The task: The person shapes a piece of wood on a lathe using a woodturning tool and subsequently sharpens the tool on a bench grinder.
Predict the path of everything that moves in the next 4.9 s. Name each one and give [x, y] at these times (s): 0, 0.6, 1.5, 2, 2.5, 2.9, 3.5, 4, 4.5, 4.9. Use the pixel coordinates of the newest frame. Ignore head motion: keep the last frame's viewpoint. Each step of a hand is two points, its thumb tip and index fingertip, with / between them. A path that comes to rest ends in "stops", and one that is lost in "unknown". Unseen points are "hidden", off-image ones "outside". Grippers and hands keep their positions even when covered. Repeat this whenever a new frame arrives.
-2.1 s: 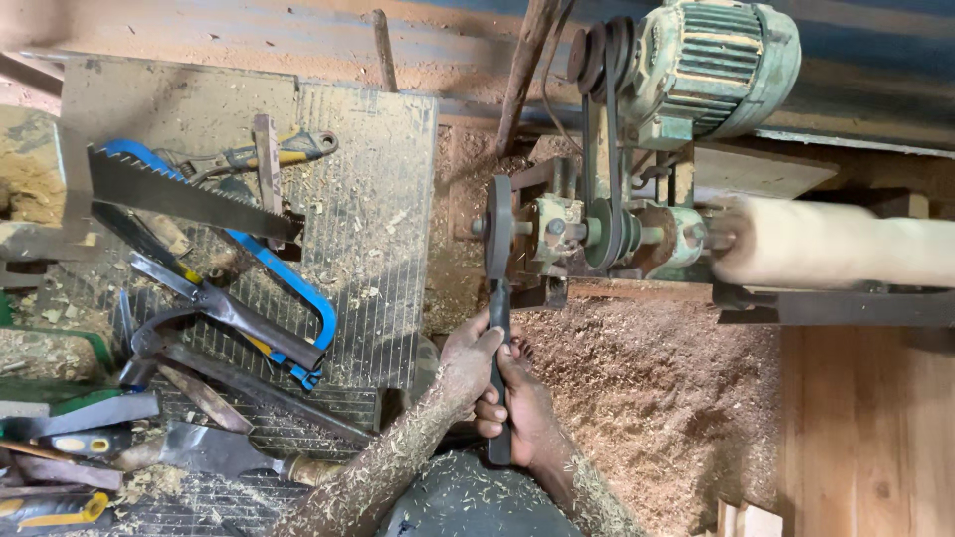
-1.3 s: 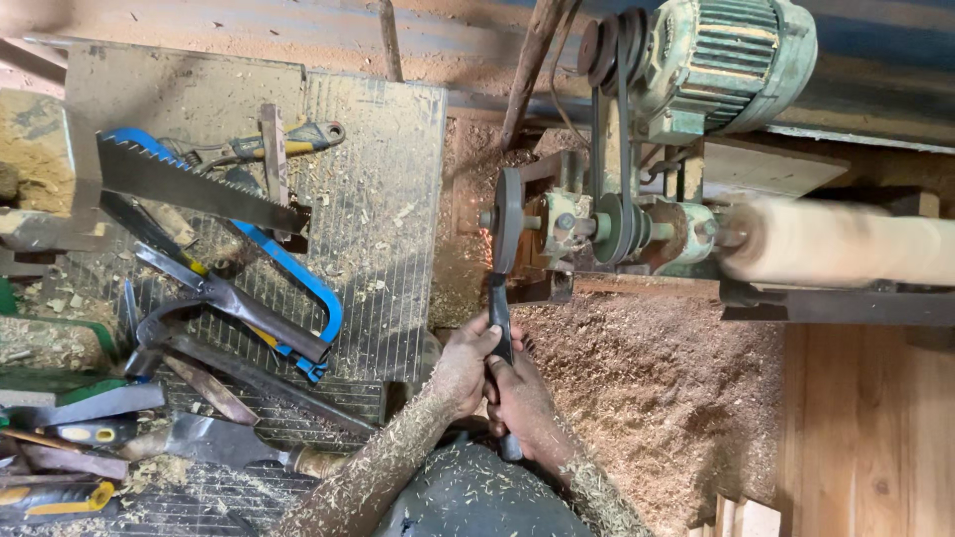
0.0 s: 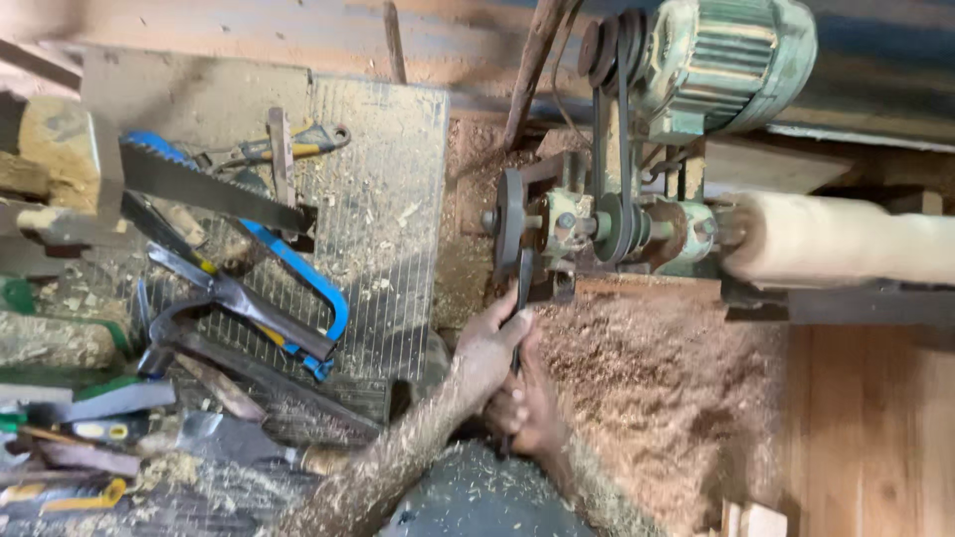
dark steel woodturning gouge: [516, 346] [565, 367] [527, 382] [502, 369] [497, 356] [496, 359] [494, 356] [492, 353] [492, 368] [494, 369]
left hand: [521, 323]/[513, 296] [579, 388]/[596, 347] [524, 344]/[526, 327] [504, 329]/[515, 334] [498, 329]/[509, 326] [496, 330]/[507, 325] [493, 332]/[501, 323] [495, 333]/[503, 326] [498, 334]/[501, 319] [505, 333]/[498, 304]
right hand: [535, 342]/[520, 392] [583, 389]/[531, 387] [534, 389]/[516, 391] [498, 368]/[491, 366] [491, 369]/[485, 367] [491, 369]/[481, 363] [493, 360]/[481, 365] [494, 359]/[482, 366] [501, 353]/[484, 381] [508, 355]/[503, 401]

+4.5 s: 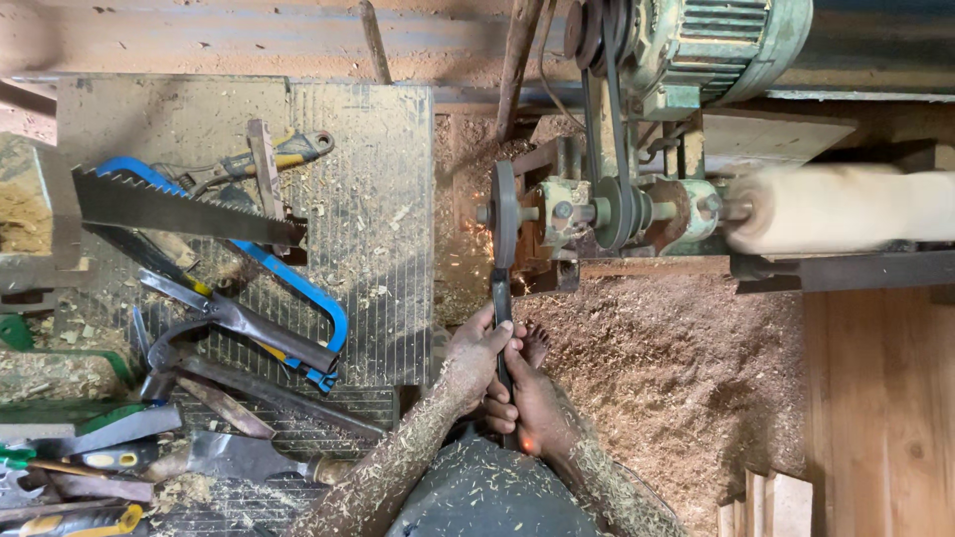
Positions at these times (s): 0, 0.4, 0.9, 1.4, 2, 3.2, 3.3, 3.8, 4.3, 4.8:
dark steel woodturning gouge: [504, 358] [507, 360] [510, 362] [508, 361] [510, 345] [762, 405] [798, 407] outside outside outside
left hand: [508, 323]/[510, 307] [515, 322]/[506, 292] [520, 323]/[500, 288] [513, 323]/[498, 296] [503, 323]/[514, 316] [728, 325]/[754, 339] [773, 333]/[799, 344] outside outside outside
right hand: [513, 343]/[497, 372] [520, 344]/[518, 390] [520, 348]/[528, 395] [518, 346]/[518, 388] [505, 351]/[498, 354] [736, 434]/[773, 389] [777, 441]/[819, 399] [934, 454]/outside outside outside

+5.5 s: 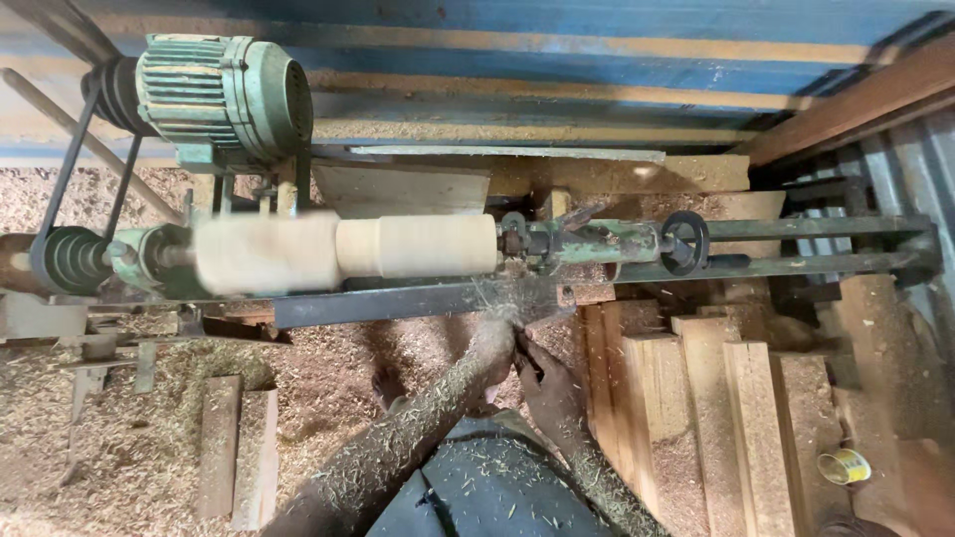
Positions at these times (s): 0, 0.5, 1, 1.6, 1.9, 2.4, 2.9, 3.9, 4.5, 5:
dark steel woodturning gouge: [522, 343] [510, 345] [499, 349] [483, 352] [476, 356] [463, 357] [441, 361] [423, 358] [419, 372] [386, 359]
left hand: [513, 317]/[522, 324] [501, 314]/[508, 321] [491, 318]/[498, 324] [475, 319]/[484, 329] [470, 322]/[476, 334] [459, 321]/[467, 330] [445, 322]/[453, 330] [417, 318]/[421, 327] [416, 322]/[419, 330] [387, 327]/[403, 335]
right hand: [526, 365]/[526, 339] [510, 367]/[506, 347] [500, 372]/[503, 347] [476, 373]/[482, 346] [456, 383]/[475, 353] [448, 384]/[464, 362] [416, 382]/[435, 354] [676, 248]/[718, 224] [591, 303]/[598, 309] [373, 393]/[371, 389]

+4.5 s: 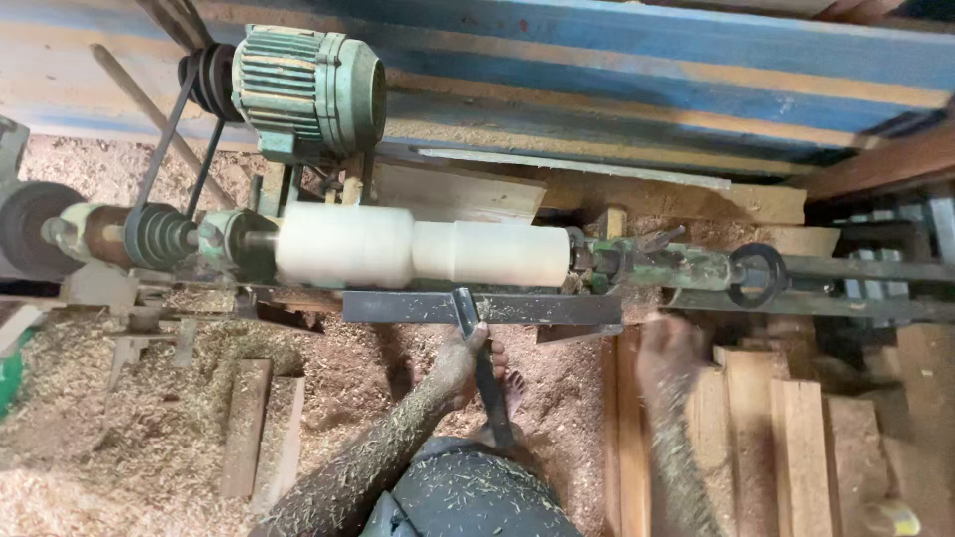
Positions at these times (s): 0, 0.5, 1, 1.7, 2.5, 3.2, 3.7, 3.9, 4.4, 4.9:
dark steel woodturning gouge: [483, 373] [453, 356] [459, 349] [484, 348] [513, 350] [529, 347] [541, 348] [548, 347] [516, 346] [482, 348]
left hand: [484, 324]/[485, 332] [457, 326]/[472, 336] [465, 323]/[468, 339] [492, 329]/[499, 338] [520, 327]/[531, 337] [497, 331]/[539, 336] [542, 328]/[549, 340] [561, 327]/[570, 330] [500, 321]/[522, 330] [482, 328]/[488, 346]
right hand: [656, 323]/[661, 330] [438, 388]/[434, 384] [450, 384]/[467, 371] [470, 387]/[482, 372] [499, 383]/[499, 367] [515, 389]/[526, 377] [528, 391]/[526, 383] [531, 390]/[539, 373] [505, 391]/[511, 375] [468, 392]/[482, 384]

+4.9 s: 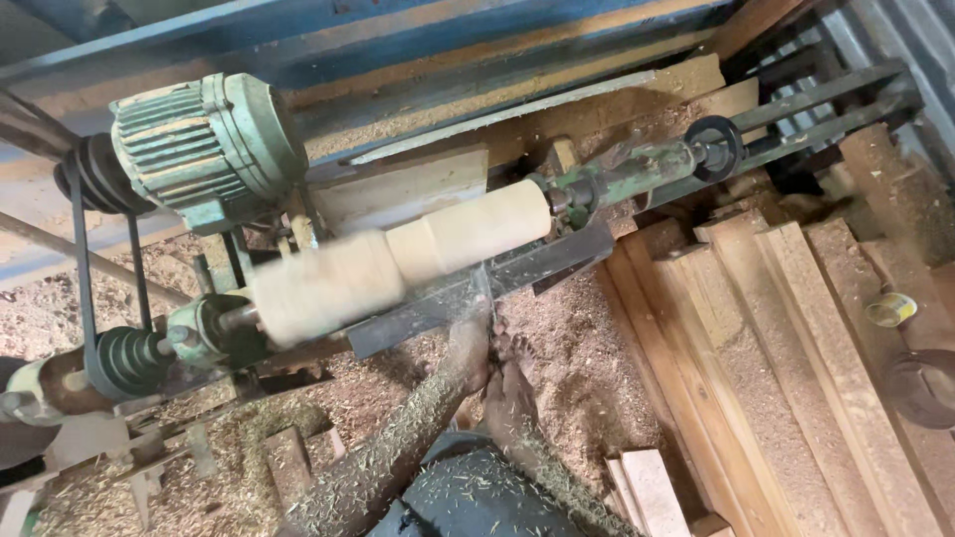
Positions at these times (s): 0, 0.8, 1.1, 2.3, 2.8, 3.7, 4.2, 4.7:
dark steel woodturning gouge: [491, 328] [471, 335] [481, 331] [516, 313] [527, 312] [537, 307] [545, 307] [583, 300]
left hand: [484, 309]/[496, 323] [468, 315]/[478, 327] [478, 308]/[491, 318] [515, 296]/[523, 305] [520, 293]/[535, 303] [527, 294]/[543, 298] [543, 287]/[555, 289] [578, 273]/[584, 278]
right hand: [496, 374]/[504, 360] [474, 376]/[474, 367] [485, 378]/[489, 356] [524, 354]/[507, 359] [529, 353]/[511, 350] [545, 354]/[518, 367] [544, 355]/[532, 356] [598, 321]/[592, 302]

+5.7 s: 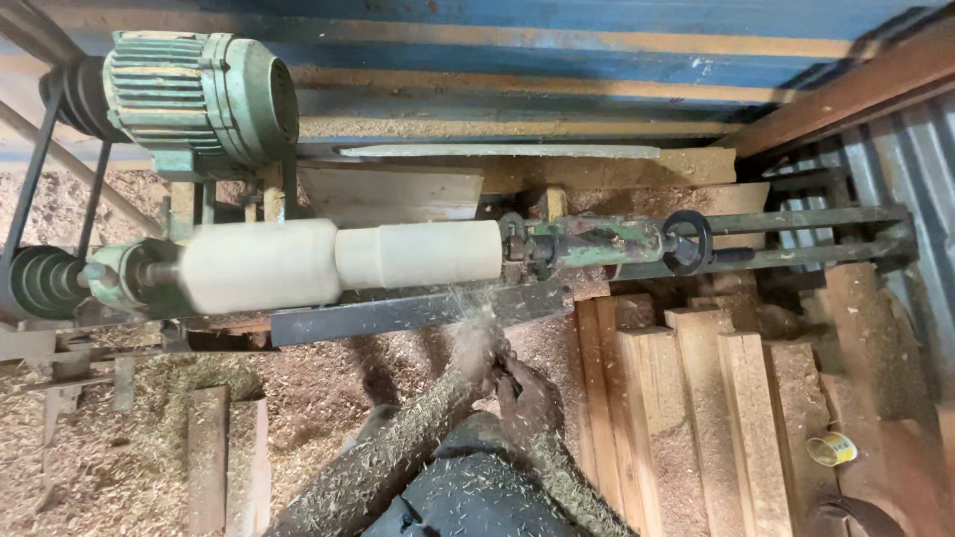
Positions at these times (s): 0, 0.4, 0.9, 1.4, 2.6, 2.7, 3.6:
dark steel woodturning gouge: [500, 361] [480, 371] [461, 374] [450, 375] [432, 366] [444, 368] [402, 390]
left hand: [483, 310]/[495, 310] [470, 318]/[475, 323] [460, 321]/[466, 329] [453, 320]/[460, 330] [420, 319]/[427, 344] [430, 315]/[438, 339] [380, 351]/[392, 355]
right hand: [496, 379]/[502, 361] [462, 399]/[467, 367] [459, 386]/[469, 368] [444, 389]/[448, 374] [697, 248]/[738, 239] [704, 227]/[722, 219] [474, 352]/[471, 320]

